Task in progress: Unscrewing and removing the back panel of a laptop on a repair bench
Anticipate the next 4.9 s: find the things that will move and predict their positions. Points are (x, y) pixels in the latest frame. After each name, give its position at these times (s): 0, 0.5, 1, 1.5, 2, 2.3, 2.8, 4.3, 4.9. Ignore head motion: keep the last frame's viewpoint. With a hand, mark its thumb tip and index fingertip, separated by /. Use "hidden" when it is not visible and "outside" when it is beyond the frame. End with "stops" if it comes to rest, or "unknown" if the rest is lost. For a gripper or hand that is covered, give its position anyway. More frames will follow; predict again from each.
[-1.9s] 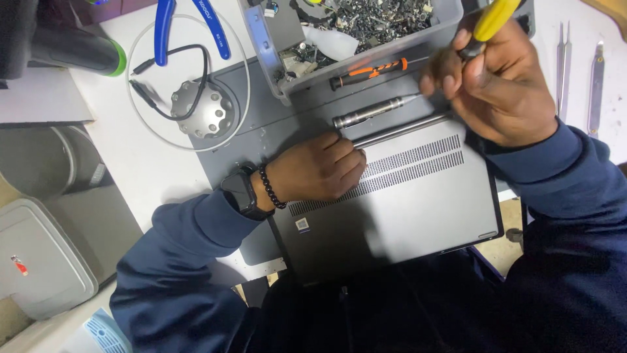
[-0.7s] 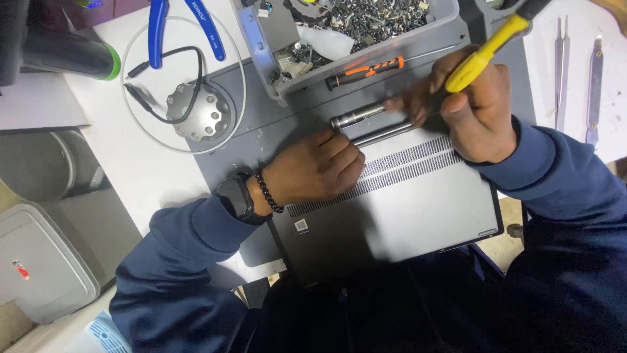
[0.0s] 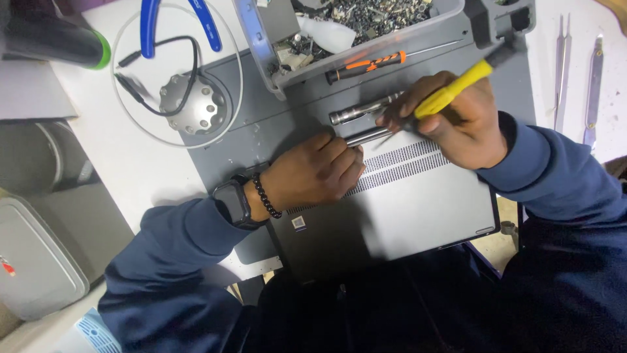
yellow-handled screwdriver: (446, 95) (417, 97) (420, 121) (416, 142) (382, 178) (370, 167) (369, 143) (346, 162) (368, 155)
left hand: (364, 164)/(355, 161) (363, 185)/(348, 163) (356, 176)/(344, 157) (353, 177)/(339, 160) (350, 186)/(333, 186) (365, 178)/(367, 131) (365, 159)/(373, 146) (349, 167)/(350, 158) (382, 182)/(376, 164)
right hand: (424, 121)/(404, 111) (388, 123)/(392, 111) (389, 131)/(401, 119) (384, 147)/(396, 137) (362, 177)/(361, 155) (368, 171)/(366, 158) (420, 177)/(403, 107) (379, 178)/(362, 198) (392, 190)/(393, 184)

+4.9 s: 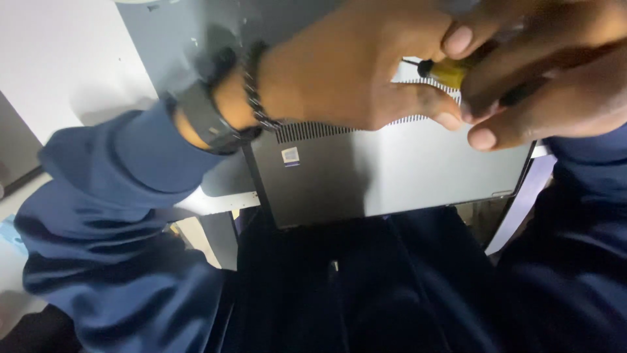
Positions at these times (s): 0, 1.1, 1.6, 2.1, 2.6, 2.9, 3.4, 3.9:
yellow-handled screwdriver: (453, 74) (456, 68) (449, 78) (458, 79) (457, 82) (456, 83) (469, 77) (471, 77)
left hand: (461, 121)/(458, 92) (427, 50)/(450, 43) (454, 79)/(430, 67) (437, 80)/(472, 74) (445, 89)/(497, 66) (450, 86)/(454, 70) (469, 81)/(499, 65) (471, 81)/(506, 70)
right hand: (474, 137)/(480, 129) (515, 93)/(465, 93) (502, 108)/(451, 123) (511, 116)/(468, 132) (496, 115)/(456, 134) (530, 124)/(463, 137) (563, 124)/(467, 113) (562, 123)/(472, 110)

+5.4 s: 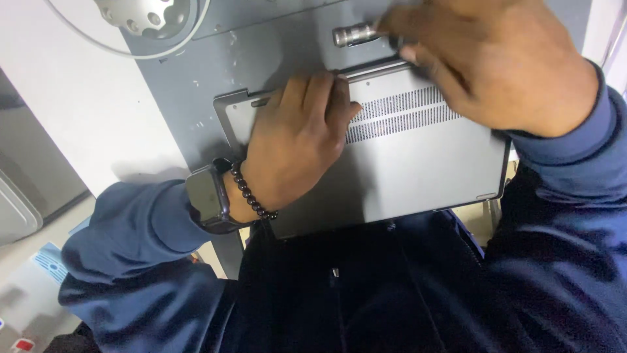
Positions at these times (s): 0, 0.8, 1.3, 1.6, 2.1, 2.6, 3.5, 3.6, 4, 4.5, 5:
yellow-handled screwdriver: hidden hidden (424, 1) outside stops
silver laptop back panel: (372, 145) (372, 145) (372, 145) (369, 148) (372, 150) (373, 150) (378, 142) (376, 143) (382, 138) (388, 137) (380, 145)
left hand: (356, 103)/(336, 87) (388, 119)/(341, 68) (395, 119)/(335, 78) (371, 120)/(307, 91) (366, 122)/(303, 85) (361, 119)/(300, 82) (314, 151)/(305, 84) (312, 148)/(308, 84) (311, 140)/(302, 83) (313, 141)/(305, 78) (289, 137)/(264, 78)
right hand: (408, 45)/(385, 25) (457, 23)/(483, 2) (426, 48)/(427, 3) (400, 130)/(423, 56) (368, 116)/(422, 51) (366, 112)/(414, 49) (305, 127)/(334, 84) (303, 126)/(331, 85) (342, 113)/(334, 85) (350, 107)/(335, 92) (318, 146)/(314, 83)

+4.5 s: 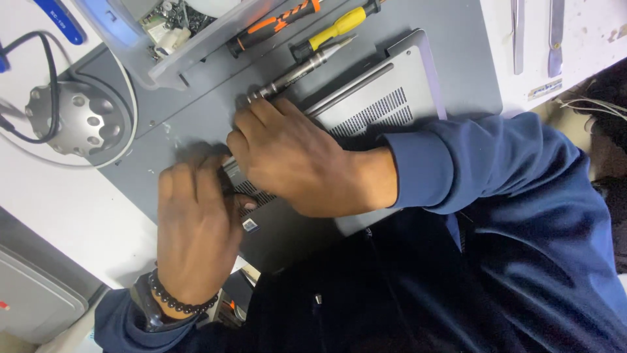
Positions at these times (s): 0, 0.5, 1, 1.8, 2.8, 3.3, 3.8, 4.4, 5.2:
silver laptop back panel: (333, 162) (327, 171) (325, 176) (304, 184) (313, 181) (299, 181) (284, 180) (276, 168) (272, 170)
left hand: (252, 197)/(222, 150) (232, 199)/(187, 163) (211, 209)/(161, 193) (197, 202)/(162, 207) (187, 217)/(190, 215) unknown
right hand: (277, 156)/(255, 151) (259, 199)/(235, 150) (240, 205)/(217, 155) (230, 207)/(211, 160) unknown

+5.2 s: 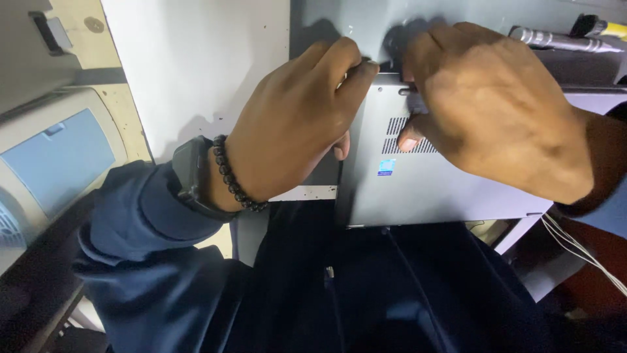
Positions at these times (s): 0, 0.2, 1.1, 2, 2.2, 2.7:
silver laptop back panel: (470, 157) (471, 159) (505, 168) (546, 163) (545, 158) (548, 155)
left hand: (322, 110)/(355, 87) (328, 113)/(364, 73) (406, 201)/(453, 139) (600, 138)/(623, 106) (585, 153)/(600, 101) (515, 175)/(554, 117)

